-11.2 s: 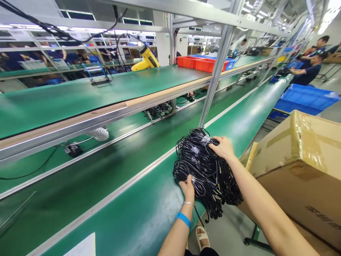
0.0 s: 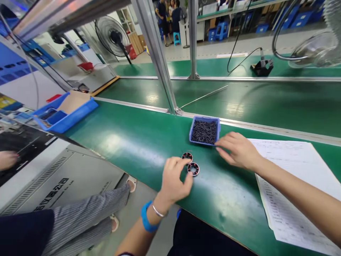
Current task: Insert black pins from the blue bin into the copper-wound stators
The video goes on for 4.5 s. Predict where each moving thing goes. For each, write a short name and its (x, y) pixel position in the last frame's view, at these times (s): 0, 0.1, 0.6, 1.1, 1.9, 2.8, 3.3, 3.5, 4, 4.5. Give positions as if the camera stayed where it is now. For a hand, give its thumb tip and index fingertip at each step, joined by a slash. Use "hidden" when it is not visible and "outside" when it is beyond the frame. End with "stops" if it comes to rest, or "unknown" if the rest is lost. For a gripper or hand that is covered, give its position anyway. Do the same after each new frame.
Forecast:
copper-wound stator: (193, 169) (194, 169) (202, 180) stops
black pin: hidden hidden hidden (215, 159) (211, 165) (209, 174) (211, 179) stops
left hand: (188, 169)/(192, 157) (200, 176)/(198, 165) (208, 179)/(206, 172) (209, 178)/(210, 176) (208, 176)/(211, 175) (204, 173)/(206, 168) (200, 176)/(197, 167) (204, 171)/(205, 167) (204, 171)/(204, 169) (204, 172)/(205, 172)
right hand: (220, 149)/(216, 147) (208, 138)/(208, 136) (209, 137)/(207, 135) (210, 162)/(213, 166) (211, 165)/(210, 163) (204, 134)/(201, 130) (200, 134)/(200, 135) (200, 162)/(199, 163) (203, 164)/(199, 165) (205, 169)/(201, 166)

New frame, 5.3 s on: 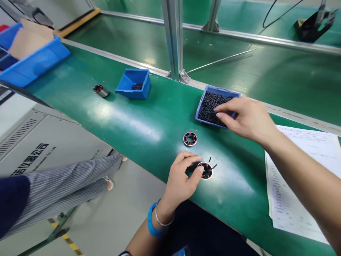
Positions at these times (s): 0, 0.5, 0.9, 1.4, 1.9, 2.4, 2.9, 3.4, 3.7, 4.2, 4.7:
copper-wound stator: (190, 139) (190, 139) (190, 139) (190, 139) (190, 145) (191, 154) (194, 153) stops
black pin: hidden (217, 108) (201, 149) (200, 155) (201, 160) stops
black pin: hidden hidden hidden hidden hidden hidden (211, 106) (194, 132) (194, 132) (195, 134) (193, 138)
left hand: (200, 167)/(202, 159) (200, 157)/(204, 154) (202, 155)/(205, 154) (201, 160)/(196, 149) (194, 150)/(191, 139) (196, 158)/(192, 149) (195, 143)/(198, 139) (197, 144)/(198, 142) (197, 143)/(197, 143) (196, 144)/(194, 143) (192, 141)/(194, 146)
right hand: (217, 118)/(213, 115) (220, 107)/(214, 106) (204, 151)/(199, 145) (203, 154)/(196, 148) (196, 134)/(191, 131) (202, 115)/(202, 116) (212, 109)/(210, 110) (194, 135)/(193, 133) (195, 135)/(193, 134) (195, 135)/(194, 137) (191, 136)/(188, 138)

